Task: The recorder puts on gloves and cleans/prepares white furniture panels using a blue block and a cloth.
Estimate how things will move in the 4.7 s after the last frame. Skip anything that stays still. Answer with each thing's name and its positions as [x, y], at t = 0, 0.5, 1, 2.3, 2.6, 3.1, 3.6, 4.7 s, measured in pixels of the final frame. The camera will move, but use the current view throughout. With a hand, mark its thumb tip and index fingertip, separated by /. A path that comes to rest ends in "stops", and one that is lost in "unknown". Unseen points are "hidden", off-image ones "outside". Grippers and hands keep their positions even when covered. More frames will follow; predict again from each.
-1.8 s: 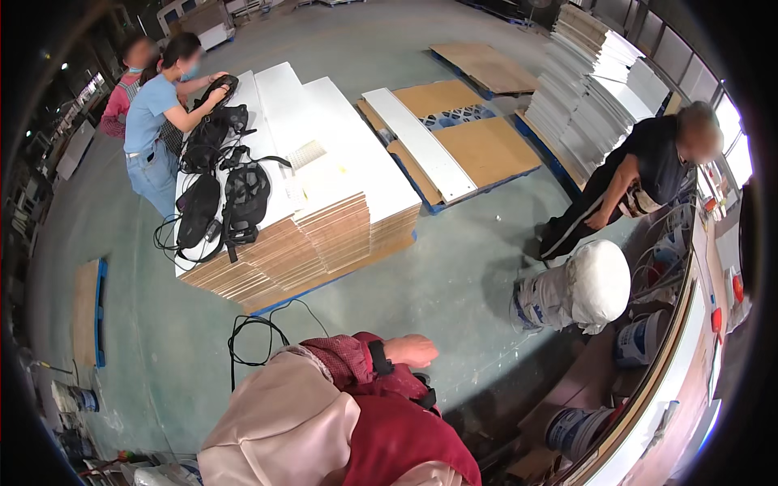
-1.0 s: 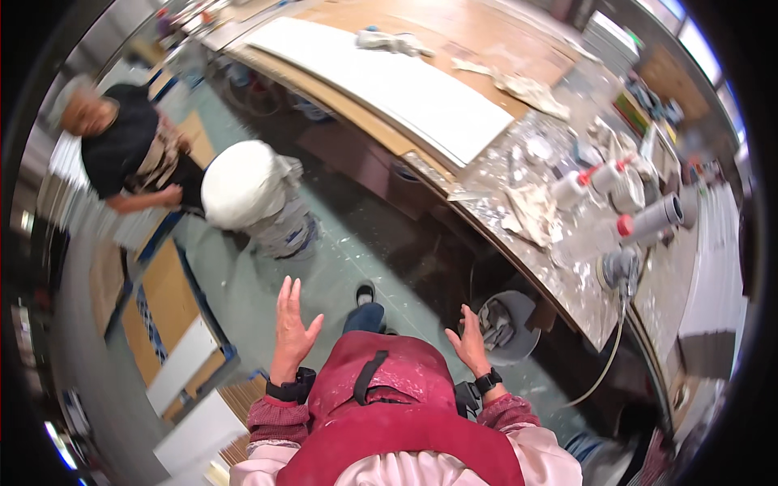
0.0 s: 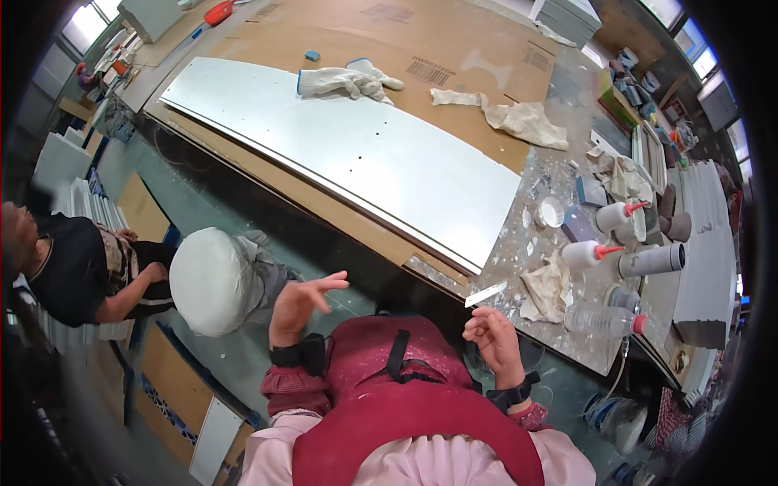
left hand: [290, 294]/[331, 306] [313, 170]/[307, 152] [311, 88]/[312, 91] [400, 51]/[397, 28] [409, 81]/[412, 61] [434, 113]/[443, 103] [427, 53]/[425, 43] [418, 50]/[421, 50]
right hand: [485, 319]/[475, 312] [487, 314]/[492, 297] [402, 275]/[410, 260] [304, 110]/[317, 117] [301, 116]/[314, 127] [281, 103]/[297, 112] [326, 106]/[337, 100] [313, 111]/[323, 109]

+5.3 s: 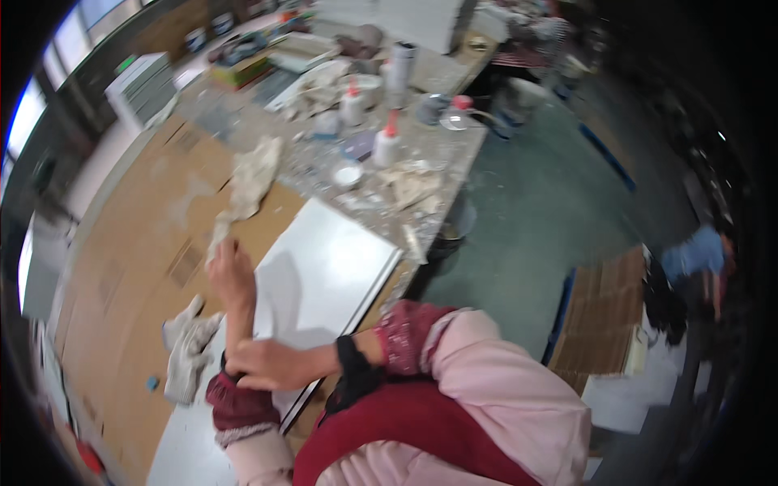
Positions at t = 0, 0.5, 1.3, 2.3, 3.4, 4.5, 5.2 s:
left hand: [242, 245]/[240, 241] [193, 252]/[194, 247] [146, 295]/[146, 295] [247, 294]/[239, 293] [259, 268]/[257, 266] [148, 285]/[150, 281] [228, 255]/[226, 258]
right hand: [246, 384]/[238, 370] [270, 381]/[246, 366] [277, 384]/[258, 381] [263, 357]/[258, 348] [247, 399]/[273, 402] [248, 383]/[253, 373] [242, 384]/[249, 376]

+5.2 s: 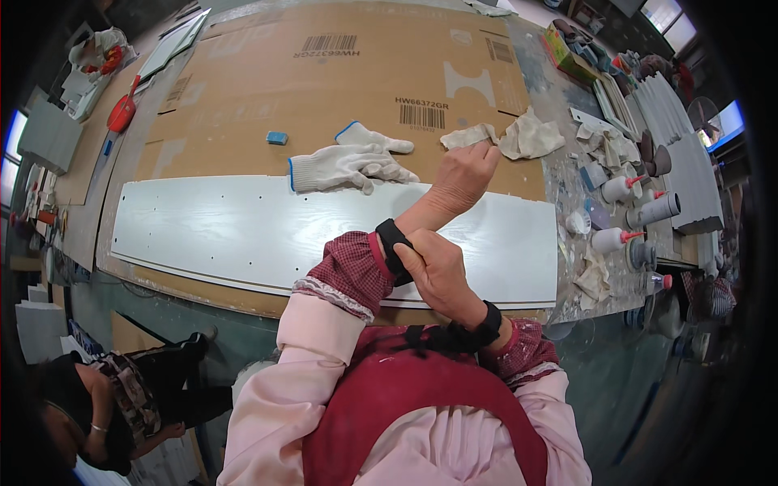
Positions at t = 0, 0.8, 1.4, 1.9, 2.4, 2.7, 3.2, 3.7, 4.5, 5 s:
left hand: [485, 161]/[485, 162] [486, 194]/[486, 195] [479, 199]/[477, 199] [482, 176]/[477, 175] [482, 161]/[479, 167] [485, 153]/[483, 159] [474, 130]/[482, 140] [473, 133]/[477, 141] [480, 163]/[474, 161] [468, 137]/[469, 144]
right hand: [397, 250]/[409, 252] [382, 222]/[398, 222] [382, 224]/[389, 206] [388, 240]/[383, 228] [404, 271]/[397, 268] [407, 278]/[405, 279] [403, 278]/[394, 273] [393, 275]/[395, 253] [379, 279]/[383, 263] [393, 273]/[396, 261]

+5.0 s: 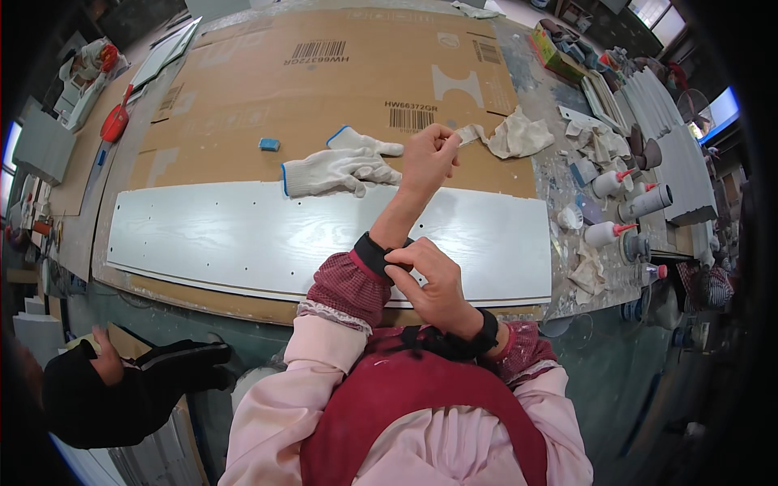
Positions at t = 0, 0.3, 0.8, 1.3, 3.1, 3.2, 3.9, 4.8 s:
left hand: [458, 136]/[459, 143] [457, 141]/[454, 147] [454, 131]/[458, 137] [391, 115]/[398, 115] [510, 226]/[527, 210] [508, 225]/[527, 212] [531, 218]/[529, 208] [532, 208]/[533, 198]
right hand: [388, 272]/[391, 259] [391, 273]/[390, 262] [392, 268]/[405, 248] [384, 286]/[396, 241] [474, 139]/[478, 133] [471, 142]/[474, 134] [398, 195]/[402, 187] [490, 143]/[488, 140]

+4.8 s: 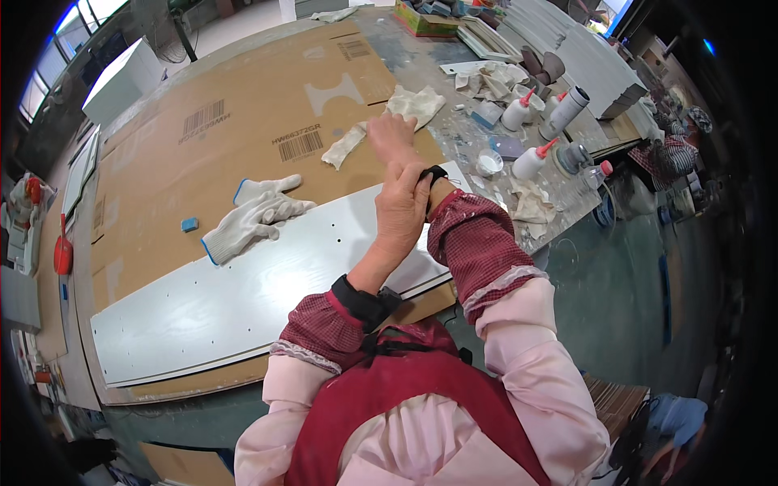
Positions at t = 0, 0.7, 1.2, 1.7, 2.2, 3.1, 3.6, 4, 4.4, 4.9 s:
left hand: [427, 177]/[423, 167] [449, 195]/[448, 189] [454, 210]/[455, 202] [443, 225]/[449, 212] [459, 224]/[461, 218] [445, 242]/[451, 234] [441, 259]/[455, 252] [398, 263]/[402, 224] [439, 263]/[431, 236] [439, 258]/[439, 254]
right hand: [376, 134]/[374, 132] [340, 123]/[342, 116] [350, 175]/[348, 170] [361, 109]/[358, 110] [347, 151]/[352, 148] [352, 160]/[356, 162] [357, 161]/[355, 169] [421, 126]/[411, 130] [425, 134]/[416, 141] [384, 153]/[386, 152]

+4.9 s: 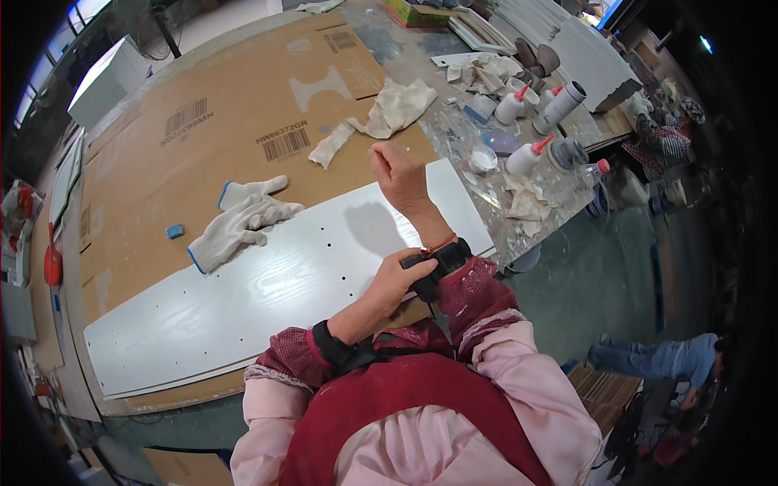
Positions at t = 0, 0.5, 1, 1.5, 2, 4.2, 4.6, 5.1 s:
white knit glove with blue cuff: [226, 233] [226, 233] [226, 233] [226, 233] [226, 237] [320, 265] stops
white knit glove with blue cuff: [246, 193] [246, 193] [246, 193] [246, 193] [254, 202] [414, 326] [393, 348] [372, 399]
left hand: [432, 261]/[432, 256] [334, 267]/[326, 244] [229, 329]/[229, 325] [217, 273]/[195, 257] [211, 251]/[207, 255] [361, 272]/[348, 257] [398, 357]/[355, 343] [393, 392]/[393, 383]
right hand: [373, 153]/[375, 152] [396, 197]/[390, 204] [438, 249]/[438, 247] [322, 201]/[312, 186] [245, 196]/[237, 196] [409, 274]/[408, 274] [414, 317]/[402, 305] [368, 379]/[366, 370]

